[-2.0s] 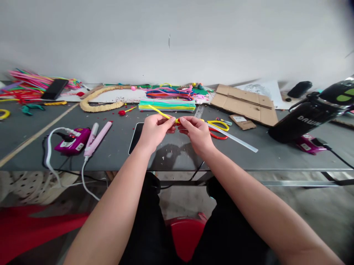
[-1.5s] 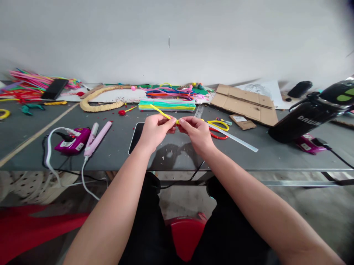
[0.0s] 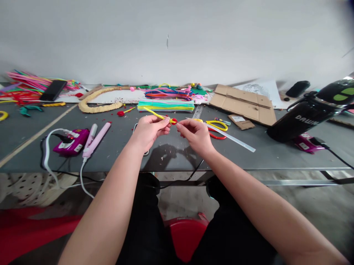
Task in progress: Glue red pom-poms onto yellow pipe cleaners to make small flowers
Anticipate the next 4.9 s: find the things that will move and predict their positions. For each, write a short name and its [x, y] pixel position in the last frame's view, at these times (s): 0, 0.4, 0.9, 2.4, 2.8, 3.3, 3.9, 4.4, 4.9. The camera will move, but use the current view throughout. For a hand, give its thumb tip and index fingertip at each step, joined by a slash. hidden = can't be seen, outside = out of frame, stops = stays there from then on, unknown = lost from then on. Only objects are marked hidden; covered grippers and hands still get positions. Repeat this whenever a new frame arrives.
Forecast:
yellow pipe cleaner with red flower tip: [159, 116] [159, 115] [143, 109] [139, 106] [141, 106] [149, 112] [152, 113] stops
left hand: [172, 120]/[171, 121] [172, 118]/[170, 121] [157, 107]/[154, 113] [153, 102]/[150, 112] [156, 105]/[152, 110] [162, 113]/[162, 117] [164, 114]/[163, 118] [166, 114]/[165, 118] [167, 114]/[166, 119]
right hand: [177, 124]/[177, 127] [182, 118]/[185, 132] [175, 132]/[176, 140] [177, 139]/[181, 145] [175, 140]/[185, 150] [193, 134]/[206, 140] [189, 127]/[192, 134] [188, 132]/[189, 137] [188, 132]/[190, 137]

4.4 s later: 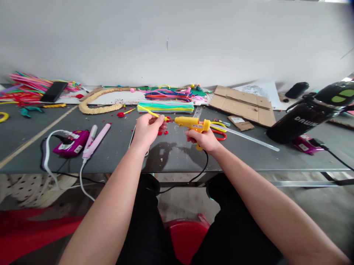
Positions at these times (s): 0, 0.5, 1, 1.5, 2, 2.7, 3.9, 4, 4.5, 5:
yellow pipe cleaner with red flower tip: [154, 114] [155, 114] [155, 114] [156, 114] [155, 114] [142, 110] stops
left hand: [166, 115]/[165, 119] [167, 116]/[165, 120] [167, 116]/[166, 120] [167, 116]/[166, 120] [166, 115]/[165, 120] [155, 109]/[154, 114] [157, 108]/[157, 114] stops
right hand: [187, 133]/[188, 138] [188, 133]/[190, 138] [188, 134]/[191, 138] [188, 134]/[192, 138] [188, 134]/[192, 137] [186, 131]/[193, 135] [162, 136]/[160, 135] [160, 137]/[160, 137] [160, 132]/[160, 134] [174, 142]/[175, 145]

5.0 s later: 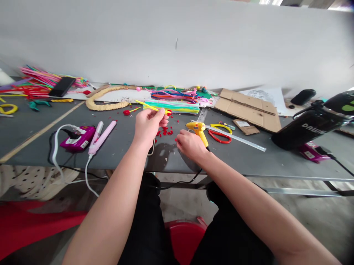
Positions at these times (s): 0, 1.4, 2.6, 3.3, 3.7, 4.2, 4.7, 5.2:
yellow pipe cleaner with red flower tip: [153, 108] [156, 109] [168, 115] stops
small red pom-pom: [176, 140] hidden [186, 120] [184, 121] [184, 121] [184, 122] hidden hidden
left hand: [166, 108]/[166, 114] [168, 111]/[167, 116] [181, 118]/[179, 119] [182, 119]/[179, 120] [183, 120]/[180, 120] [181, 119]/[179, 121] [182, 121]/[180, 122] [180, 119]/[178, 121]
right hand: [179, 142]/[180, 145] [180, 145]/[180, 148] [190, 119]/[189, 121] stops

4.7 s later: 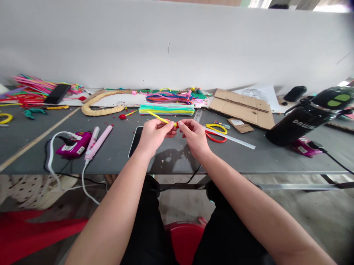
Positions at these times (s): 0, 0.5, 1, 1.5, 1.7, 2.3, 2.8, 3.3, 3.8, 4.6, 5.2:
yellow pipe cleaner with red flower tip: [162, 119] [160, 119] [150, 114] [155, 117] [155, 117] [158, 118] [158, 118] [158, 118] [158, 118] [158, 117] [150, 113]
yellow hot glue gun: [193, 130] [193, 130] [193, 130] [196, 123] [198, 128] [194, 129] [195, 129] [195, 129] [195, 129] [196, 129] [198, 128]
left hand: [176, 123]/[174, 124] [173, 122]/[172, 123] [163, 117]/[162, 120] [167, 120]/[166, 122] [166, 120]/[165, 122] [170, 121]/[169, 123] [170, 120]/[169, 124] [170, 120]/[169, 123] [170, 121]/[169, 124] [169, 120]/[168, 123] [162, 114]/[162, 118]
right hand: [179, 121]/[179, 123] [180, 121]/[180, 123] [194, 148]/[211, 154] [193, 134]/[193, 133] [189, 134]/[192, 141] [187, 137]/[190, 143] [189, 137]/[191, 144] [189, 137]/[193, 144] [190, 138]/[193, 144] [189, 138]/[194, 143] [191, 133]/[191, 135]

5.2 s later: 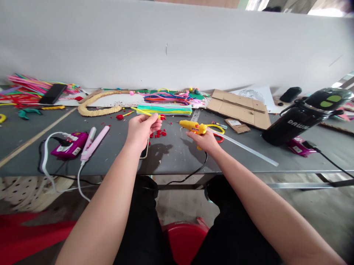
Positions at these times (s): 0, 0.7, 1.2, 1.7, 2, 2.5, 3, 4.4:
yellow pipe cleaner with red flower tip: [147, 113] [139, 111] [140, 112] [141, 113] [140, 112] [142, 112] stops
small red pom-pom: hidden hidden hidden hidden [163, 137] [170, 143] [167, 148] hidden
left hand: [159, 115]/[159, 118] [151, 110]/[151, 114] [155, 113]/[154, 117] [154, 113]/[154, 117] [155, 113]/[154, 117] [154, 114]/[154, 117] [155, 115]/[155, 118] [157, 115]/[157, 119]
right hand: [188, 133]/[188, 135] [193, 147]/[203, 146] [168, 142]/[165, 141] [164, 136]/[164, 138] [166, 138]/[163, 138] [172, 142]/[168, 143] [168, 146]/[170, 147] [173, 149]/[175, 150]

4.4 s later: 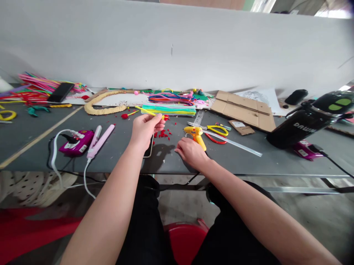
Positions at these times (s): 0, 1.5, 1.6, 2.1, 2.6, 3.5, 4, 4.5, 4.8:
yellow pipe cleaner with red flower tip: [151, 113] [152, 113] [152, 113] [159, 116] [165, 120] stops
small red pom-pom: hidden hidden hidden [177, 139] [182, 125] [181, 127] [180, 130] stops
left hand: [163, 115]/[162, 119] [165, 115]/[164, 120] [165, 116]/[164, 120] [171, 117]/[169, 122] [179, 123]/[177, 125] [179, 123]/[177, 126] [180, 126]/[178, 128] stops
right hand: [177, 149]/[179, 150] [183, 151]/[178, 152] [183, 151]/[178, 152] [177, 138]/[177, 140] [184, 124]/[184, 127] [183, 126]/[186, 128] [181, 129]/[181, 128] stops

